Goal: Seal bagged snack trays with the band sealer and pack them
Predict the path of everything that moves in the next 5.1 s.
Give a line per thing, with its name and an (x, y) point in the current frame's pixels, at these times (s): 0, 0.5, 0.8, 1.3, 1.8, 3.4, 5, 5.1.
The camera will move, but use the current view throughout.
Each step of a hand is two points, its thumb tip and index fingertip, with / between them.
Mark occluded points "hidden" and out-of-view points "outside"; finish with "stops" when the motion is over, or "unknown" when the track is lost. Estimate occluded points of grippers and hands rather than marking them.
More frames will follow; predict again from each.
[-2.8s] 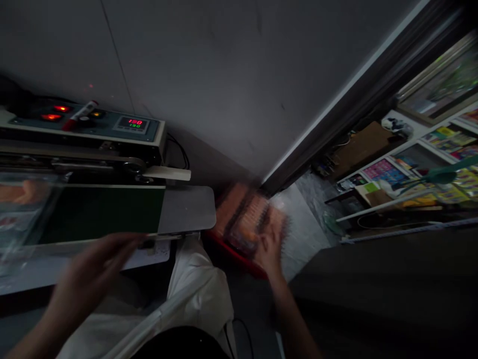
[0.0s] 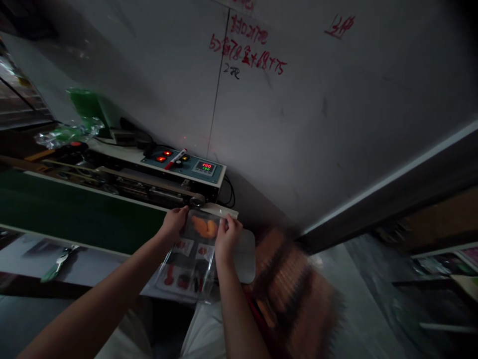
bagged snack tray: (191, 255) (164, 243) (164, 243) (164, 243) (164, 243) hidden hidden hidden
bagged snack tray: hidden hidden (284, 304) (345, 341) (217, 285) (211, 260) (145, 249) (145, 249)
bagged snack tray: hidden hidden hidden hidden hidden hidden (294, 313) (318, 321)
right hand: (225, 220)/(227, 215) (242, 245)/(245, 245) (282, 322)/(279, 322) (335, 257)/(317, 246) (235, 231)/(253, 216) (238, 226)/(236, 221) (296, 323)/(290, 328) (332, 321)/(326, 332)

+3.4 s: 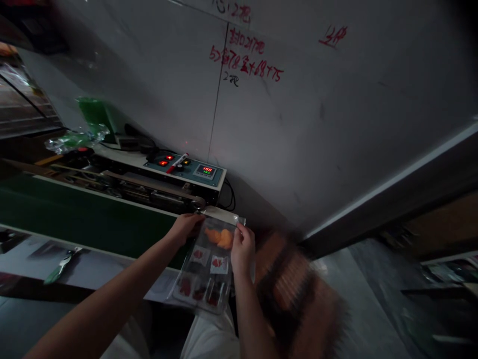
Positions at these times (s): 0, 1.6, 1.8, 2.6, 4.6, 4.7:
bagged snack tray: (209, 262) (144, 250) (144, 250) (144, 250) hidden hidden
bagged snack tray: hidden (295, 319) (317, 327) (211, 264) (147, 231) (147, 231)
bagged snack tray: hidden hidden hidden hidden (300, 289) (313, 294)
left hand: (210, 216)/(204, 219) (207, 281)/(205, 260) (264, 334)/(265, 273) (205, 223)/(200, 223) unknown
right hand: (238, 229)/(236, 224) (298, 330)/(291, 335) (333, 328)/(327, 340) (234, 234)/(239, 224) (316, 297)/(313, 296) (339, 295)/(336, 297)

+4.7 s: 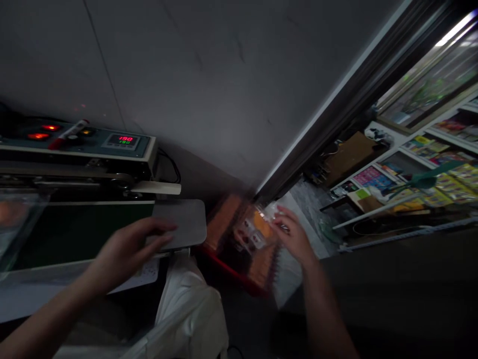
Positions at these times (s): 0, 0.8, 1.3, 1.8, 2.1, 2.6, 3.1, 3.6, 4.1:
bagged snack tray: (254, 231) (158, 238) (161, 243) (149, 242) (129, 246) (58, 246) stops
bagged snack tray: hidden hidden hidden hidden hidden hidden (258, 220) (169, 229) (165, 244)
left hand: (169, 240)/(171, 227) (129, 207)/(128, 210) (141, 203)/(136, 206) (132, 197)/(128, 200) (112, 196)/(109, 199) unknown
right hand: (269, 225)/(269, 227) (177, 210)/(186, 197) (181, 210)/(184, 197) (173, 205)/(177, 195) (158, 203)/(164, 195) (234, 232)/(234, 229) (271, 217)/(270, 220) (193, 193)/(194, 182) (177, 206)/(185, 193)

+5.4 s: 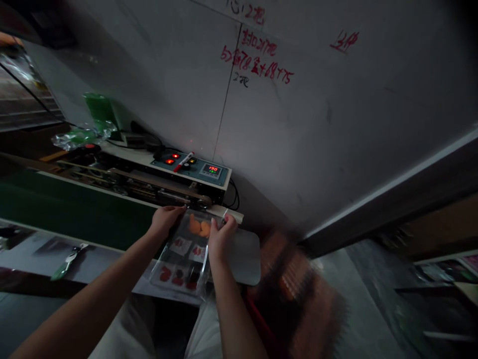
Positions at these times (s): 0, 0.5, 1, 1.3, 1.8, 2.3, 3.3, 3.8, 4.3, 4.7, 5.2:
bagged snack tray: (187, 254) (149, 234) (149, 234) (149, 234) (149, 234) (149, 234) hidden hidden hidden hidden hidden
bagged snack tray: hidden hidden (314, 281) (264, 281) (211, 259) (210, 262) (187, 255) (146, 231) stops
bagged snack tray: hidden hidden hidden hidden hidden hidden hidden hidden (333, 268) (230, 257) (212, 261)
right hand: (215, 218)/(224, 214) (298, 294)/(299, 289) (342, 287)/(340, 289) (348, 247)/(341, 242) (235, 239)/(250, 222) (239, 237)/(243, 224) (215, 224)/(223, 214) (308, 291)/(304, 285) (360, 271)/(351, 274) (278, 228)/(275, 215) (243, 234)/(243, 225)

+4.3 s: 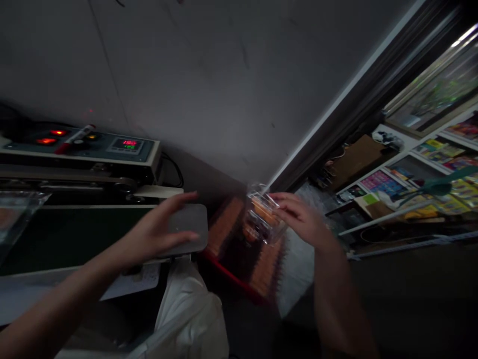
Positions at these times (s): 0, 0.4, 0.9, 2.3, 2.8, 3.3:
bagged snack tray: (263, 214) (175, 237) (162, 247) (53, 243) stops
bagged snack tray: hidden hidden hidden hidden (236, 213) (156, 246)
left hand: (194, 239)/(193, 200) (166, 207)/(165, 204) (138, 206)/(135, 211) unknown
right hand: (275, 210)/(272, 215) (208, 194)/(209, 183) (182, 211)/(184, 202) (261, 236)/(257, 234) (259, 199)/(265, 200) (178, 214)/(193, 197)

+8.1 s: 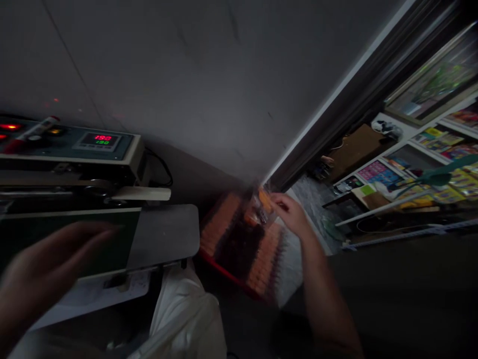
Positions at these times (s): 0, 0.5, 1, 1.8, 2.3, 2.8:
bagged snack tray: (261, 206) (161, 240) (154, 251) (112, 258) (42, 250) hidden
bagged snack tray: hidden hidden hidden hidden (253, 217) (263, 200)
right hand: (269, 204)/(268, 206) (189, 198)/(193, 188) (167, 215)/(173, 202) (134, 211)/(141, 199) (255, 220)/(253, 216) (273, 202)/(278, 204)

